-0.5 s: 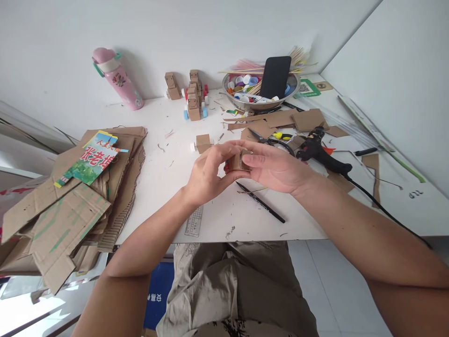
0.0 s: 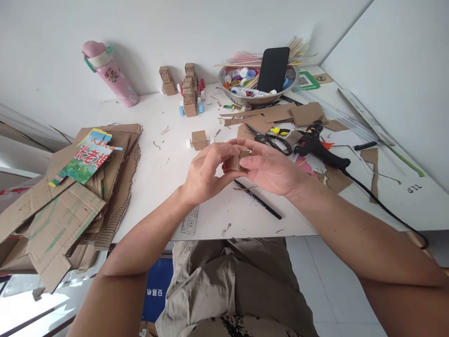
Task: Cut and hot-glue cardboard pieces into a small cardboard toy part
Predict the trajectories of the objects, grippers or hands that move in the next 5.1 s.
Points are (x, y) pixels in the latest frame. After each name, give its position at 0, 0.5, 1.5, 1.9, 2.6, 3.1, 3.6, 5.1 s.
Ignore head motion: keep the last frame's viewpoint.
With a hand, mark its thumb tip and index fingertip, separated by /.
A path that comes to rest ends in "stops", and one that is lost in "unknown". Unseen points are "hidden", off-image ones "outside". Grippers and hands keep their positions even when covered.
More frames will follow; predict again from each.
small folded cardboard toy part: (236, 162) (236, 161) (241, 154) (243, 157) (244, 159) (243, 159) (243, 168) (242, 151)
left hand: (246, 173)/(239, 157) (246, 173)/(239, 158) (237, 147)/(231, 147) (241, 149)/(237, 153) (241, 149)/(239, 153) (244, 144)/(241, 154) (248, 151)/(245, 159) (241, 147)/(232, 153)
right hand: (232, 165)/(224, 148) (236, 162)/(223, 150) (229, 164)/(227, 144) (228, 163)/(222, 150) (227, 163)/(223, 152) (226, 165)/(225, 156) (227, 182)/(223, 163) (234, 164)/(232, 141)

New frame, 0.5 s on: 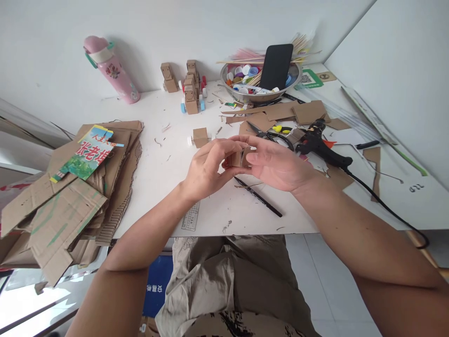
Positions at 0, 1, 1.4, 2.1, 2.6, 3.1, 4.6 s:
small folded cardboard toy part: (237, 158) (242, 151) (244, 154) (245, 156) (245, 157) (244, 165) (243, 148)
left hand: (248, 170)/(240, 155) (238, 143)/(233, 144) (243, 146)/(238, 150) (243, 145)/(241, 150) (246, 141)/(242, 152) (250, 148)/(246, 156) (243, 144)/(233, 150)
right hand: (237, 158)/(224, 147) (230, 161)/(228, 141) (229, 160)/(223, 147) (228, 160)/(225, 148) (227, 162)/(226, 153) (229, 178)/(224, 160) (235, 160)/(233, 138)

